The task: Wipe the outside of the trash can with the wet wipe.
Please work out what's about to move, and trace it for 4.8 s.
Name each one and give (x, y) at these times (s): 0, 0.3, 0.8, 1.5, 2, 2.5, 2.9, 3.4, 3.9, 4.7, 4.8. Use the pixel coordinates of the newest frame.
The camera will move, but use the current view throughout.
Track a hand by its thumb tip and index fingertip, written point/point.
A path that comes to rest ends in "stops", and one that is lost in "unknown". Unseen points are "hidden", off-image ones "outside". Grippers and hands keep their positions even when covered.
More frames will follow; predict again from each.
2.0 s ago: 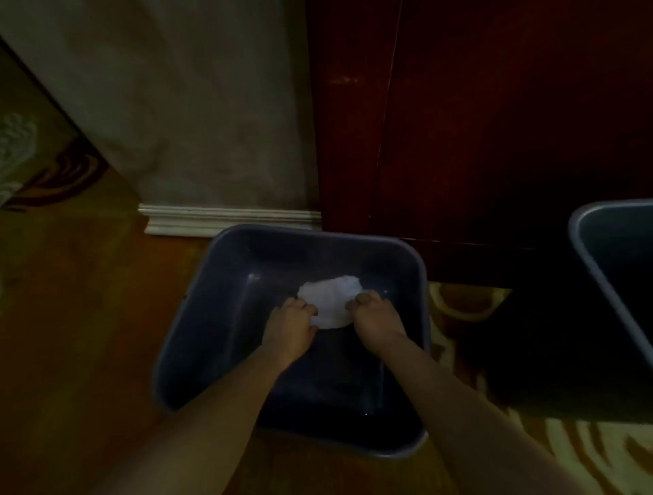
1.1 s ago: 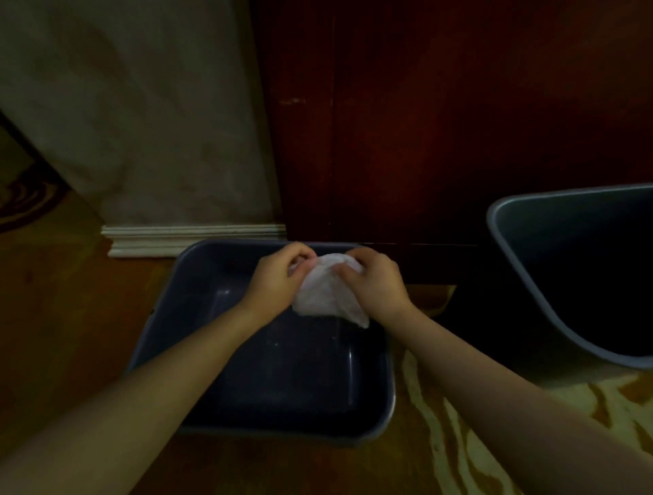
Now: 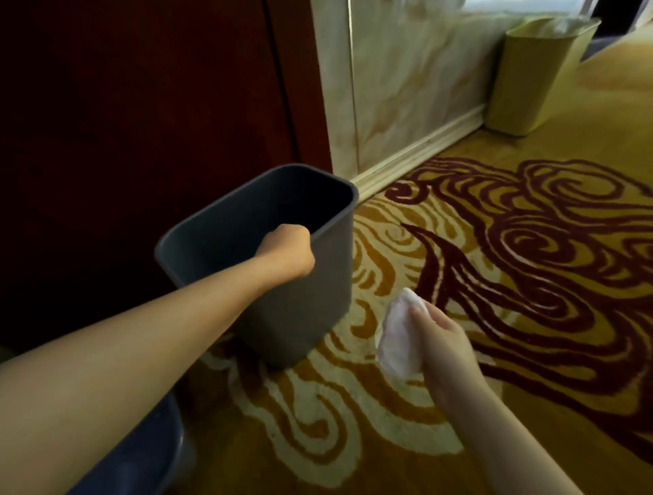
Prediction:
white wet wipe: (400, 337) (346, 254) (325, 250) (431, 283) (417, 259) (472, 271) (386, 223) (440, 306) (452, 337) (336, 237) (383, 248)
gray plastic trash can: (278, 265) (303, 267) (342, 275) (334, 276) (342, 277) (343, 282) (340, 284) (324, 307) (324, 304) (353, 271) (349, 267)
left hand: (305, 249)/(304, 254) (299, 215)/(298, 219) (305, 214)/(313, 212) (305, 212)/(313, 211) (310, 196)/(308, 221) (308, 199)/(302, 225) (302, 210)/(303, 234) (256, 234)/(275, 270) (287, 208)/(293, 221) (272, 195)/(296, 229) (271, 196)/(294, 225)
right hand: (410, 305)/(403, 295) (328, 270)/(337, 238) (300, 267)/(305, 232) (445, 275)/(448, 261) (396, 261)/(413, 238) (470, 265)/(479, 254) (374, 216)/(387, 190) (423, 311)/(442, 276) (431, 341)/(445, 307) (315, 234)/(330, 194) (365, 246)/(382, 211)

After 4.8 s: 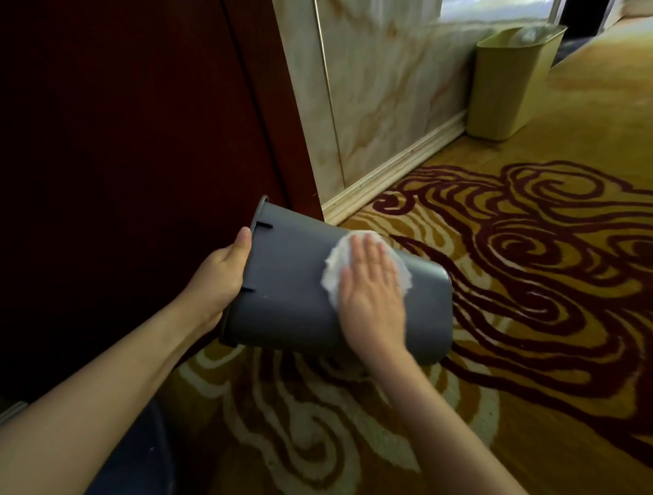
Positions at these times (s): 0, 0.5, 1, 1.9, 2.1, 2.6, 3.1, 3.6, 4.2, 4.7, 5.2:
white wet wipe: (364, 268) (358, 279) (435, 301) (471, 309) (425, 268) (378, 311) (379, 292) (346, 328) (302, 292) (415, 296) (317, 275)
gray plastic trash can: (335, 288) (334, 290) (327, 296) (333, 319) (322, 324) (331, 356) (342, 326) (330, 343) (327, 340) (328, 348) (348, 346)
left hand: (249, 225)/(275, 252) (251, 216)/(278, 242) (244, 221)/(265, 246) (243, 273)/(255, 265) (229, 221)/(253, 256) (260, 279)/(264, 292) (283, 297)/(293, 300) (231, 325)/(262, 335) (251, 289)/(255, 296) (242, 307)/(250, 312) (266, 332)/(276, 317)
right hand: (346, 268)/(361, 232) (339, 288)/(339, 255) (428, 303)/(434, 280) (477, 313)/(459, 304) (430, 276)/(419, 269) (358, 302)/(358, 268) (388, 277)/(368, 274) (338, 325)/(349, 295) (307, 297)/(309, 261) (416, 304)/(423, 284) (323, 267)/(322, 249)

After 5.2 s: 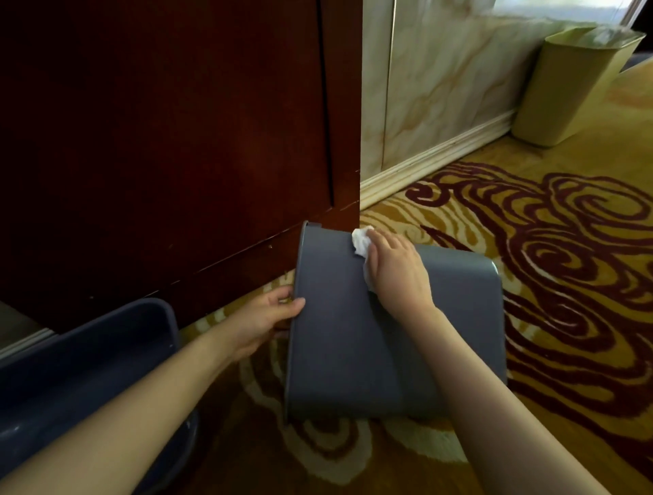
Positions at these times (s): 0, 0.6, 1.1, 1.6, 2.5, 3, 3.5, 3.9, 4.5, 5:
white wet wipe: (364, 251) (367, 281) (394, 316) (485, 328) (427, 253) (374, 229) (501, 278) (436, 282) (542, 211) (427, 277)
gray plastic trash can: (390, 327) (398, 357) (400, 362) (375, 285) (374, 281) (403, 266) (398, 268) (365, 284) (364, 307) (369, 316)
left hand: (308, 299)/(317, 286) (306, 241)/(320, 261) (313, 255)/(323, 261) (297, 236)/(313, 229) (311, 279)/(323, 261) (336, 277)/(349, 257) (326, 281)/(343, 261) (274, 296)/(292, 287) (253, 266)/(274, 273) (269, 248)/(311, 239)
right hand: (373, 243)/(372, 225) (373, 282)/(373, 253) (388, 350)/(392, 302) (478, 344)/(490, 314) (430, 257)/(436, 226) (377, 237)/(368, 203) (506, 267)/(500, 255) (443, 272)/(428, 254) (569, 193)/(531, 212) (424, 266)/(404, 242)

